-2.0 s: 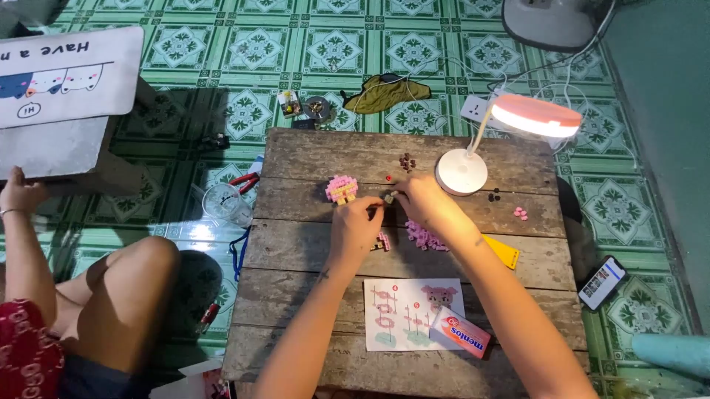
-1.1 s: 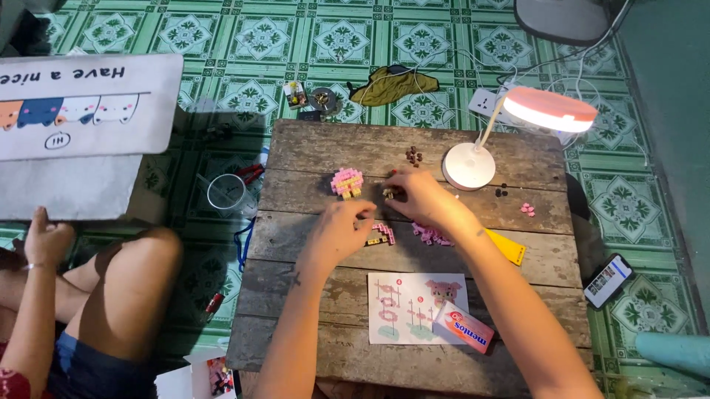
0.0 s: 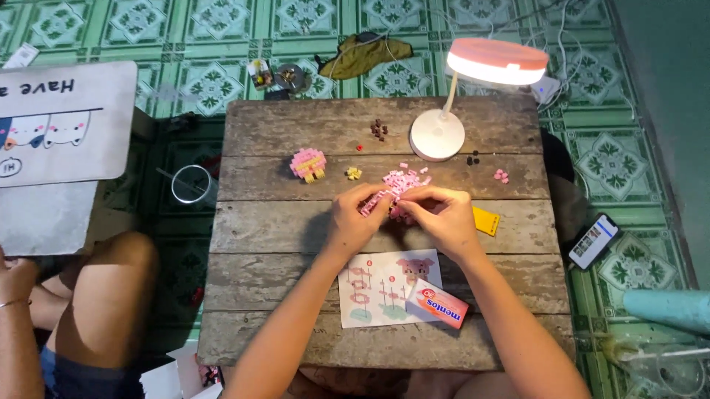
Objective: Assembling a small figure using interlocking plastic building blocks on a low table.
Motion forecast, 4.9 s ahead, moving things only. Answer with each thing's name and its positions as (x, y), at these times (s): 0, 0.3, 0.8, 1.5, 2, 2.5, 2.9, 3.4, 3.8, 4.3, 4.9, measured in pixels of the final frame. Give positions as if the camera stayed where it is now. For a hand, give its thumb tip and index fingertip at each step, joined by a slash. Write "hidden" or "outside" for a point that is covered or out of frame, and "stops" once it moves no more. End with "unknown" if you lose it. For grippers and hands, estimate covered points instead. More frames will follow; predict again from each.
curved pink block strip: (377, 199) (381, 203) (375, 188) (390, 195) (370, 238) stops
yellow and dark block strip: (369, 214) (374, 213) (381, 212) (405, 198) (418, 196) (409, 199) (394, 201) (396, 191) (386, 191) (372, 182) (393, 195)
left hand: (390, 197)/(392, 191) (396, 208)/(397, 193) (383, 192)/(379, 179) (390, 203)/(391, 183) (360, 211)/(363, 217) (387, 208)/(392, 197) (390, 206)/(396, 195) (382, 194)/(384, 187) (387, 194)/(379, 191) (383, 190)/(378, 182) (392, 201)/(394, 194)
right hand: (397, 205)/(400, 201) (401, 203)/(403, 201) (405, 195)/(402, 191) (401, 201)/(405, 190) (409, 196)/(425, 189) (401, 204)/(407, 194) (396, 205)/(397, 200) (407, 198)/(408, 190) (402, 199)/(406, 193) (394, 208)/(396, 201) (402, 198)/(401, 193)

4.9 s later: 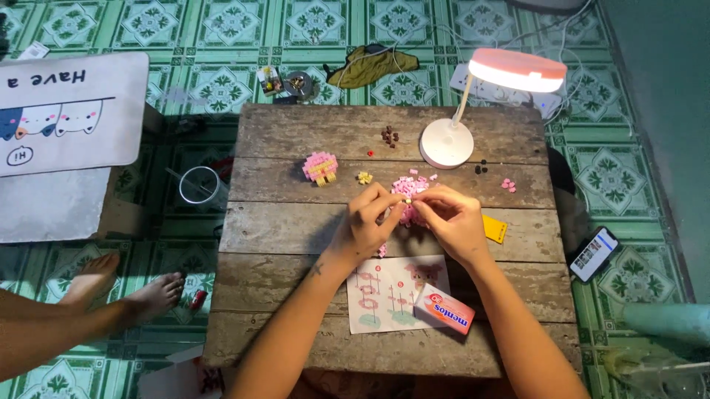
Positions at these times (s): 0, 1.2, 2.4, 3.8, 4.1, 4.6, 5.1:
yellow and dark block strip: (403, 199) (373, 173) (387, 184) (334, 160) (343, 162) (365, 167) (385, 185)
left hand: (402, 205)/(404, 199) (367, 177)/(376, 175) (390, 190)/(394, 184) (330, 160)/(331, 156) (334, 162)/(336, 154) (361, 169)/(361, 164) (385, 187)/(381, 181)
right hand: (412, 203)/(412, 198) (396, 133)/(399, 126) (408, 213)/(408, 209) (371, 174)/(370, 172) (373, 178)/(371, 178) (376, 174)/(372, 163) (383, 202)/(379, 195)

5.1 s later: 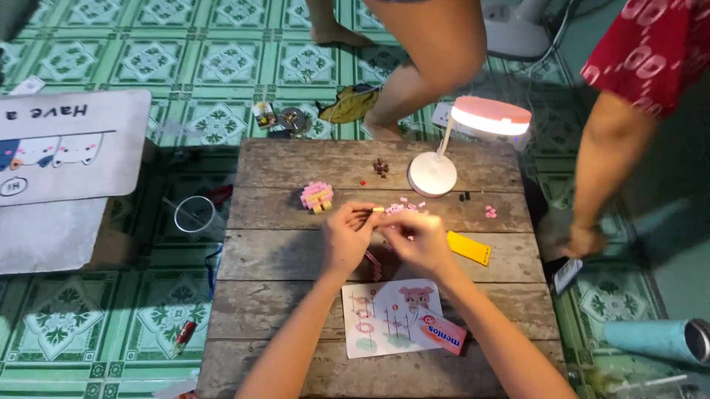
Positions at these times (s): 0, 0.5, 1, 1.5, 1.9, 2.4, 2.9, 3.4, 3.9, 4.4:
curved pink block strip: (373, 263) (373, 263) (373, 263) (373, 263) (373, 263) (373, 263) (373, 263) (373, 263) (373, 263) (379, 246)
yellow and dark block strip: (378, 209) (379, 209) (386, 213) (373, 206) (363, 201) (354, 195) (352, 205) hidden hidden hidden
left hand: (377, 212)/(374, 207) (383, 218)/(383, 198) (388, 219)/(390, 211) (383, 215)/(387, 210) (363, 205)/(363, 199) (351, 197)/(350, 193) (343, 210)/(345, 203) (335, 222)/(340, 207) (342, 229)/(351, 206) (347, 211)/(353, 204)
right hand: (377, 225)/(373, 220) (459, 201)/(459, 192) (393, 215)/(389, 212) (402, 235)/(395, 236) (444, 201)/(442, 193) (355, 199)/(356, 190) (362, 204)/(358, 200) (373, 205)/(368, 196) (381, 243)/(376, 230) (380, 257)/(369, 236)

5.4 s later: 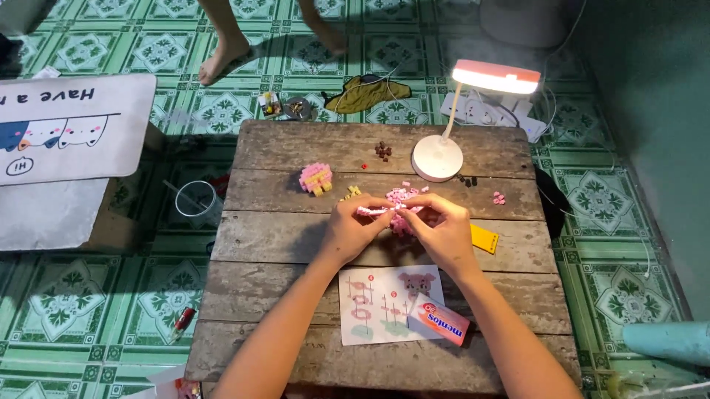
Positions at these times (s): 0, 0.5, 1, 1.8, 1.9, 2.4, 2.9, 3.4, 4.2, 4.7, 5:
curved pink block strip: (379, 211) (363, 203) (380, 205) (379, 203) (375, 200) (385, 202) (369, 197) (378, 201) (383, 201) stops
right hand: (400, 210)/(401, 200) (417, 206)/(408, 199) (399, 208)/(400, 202) (400, 207)/(396, 200) (409, 202)/(403, 198) (401, 209)/(398, 203) (409, 205)/(400, 201) (403, 210)/(400, 207) stops

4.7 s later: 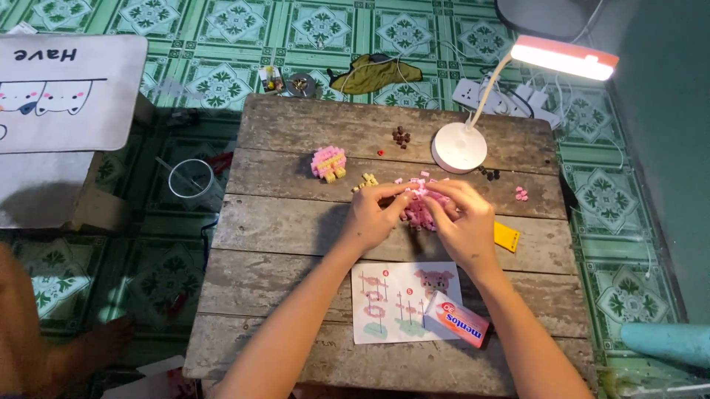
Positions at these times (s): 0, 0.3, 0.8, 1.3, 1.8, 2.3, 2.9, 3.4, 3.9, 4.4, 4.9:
pink and yellow block figure: (328, 163) (328, 163) (328, 163) (328, 163) (329, 160) (407, 197) (410, 201) (336, 163) stops
curved pink block strip: (415, 191) (416, 195) (418, 197) (422, 195) (438, 192) (435, 197) (422, 198) (418, 190) (417, 196) (416, 197) (410, 194)
left hand: (408, 195)/(417, 184) (407, 195)/(414, 185) (416, 196)/(420, 189) (419, 203)/(422, 192) (339, 165)/(322, 147) (411, 210)/(412, 190) (410, 214)/(421, 193) (343, 166)/(331, 154) (412, 198)/(414, 188) (411, 197)/(416, 188) (415, 203)/(418, 179)

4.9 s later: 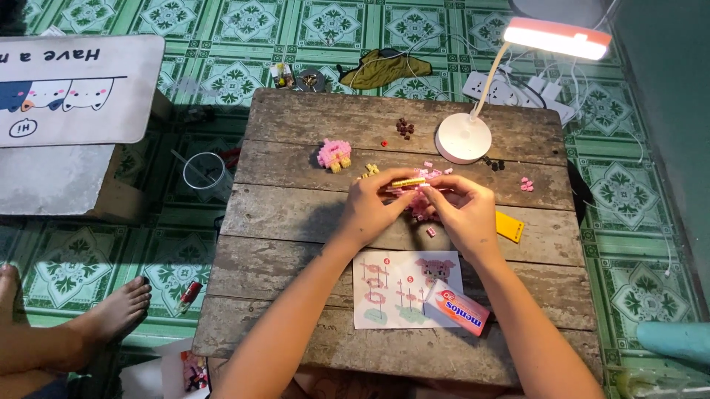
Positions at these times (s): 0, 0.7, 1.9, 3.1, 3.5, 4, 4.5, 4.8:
left hand: (415, 193)/(418, 170) (415, 191)/(420, 172) (408, 185)/(411, 165) (405, 189)/(403, 172) (417, 187)/(411, 171) (411, 188)/(406, 173) (413, 191)/(408, 177) (413, 194)/(410, 181)
right hand: (426, 186)/(428, 179) (423, 194)/(425, 187) (425, 197)/(423, 191) (408, 189)/(409, 181) (424, 190)/(422, 177) (424, 197)/(419, 193) stops

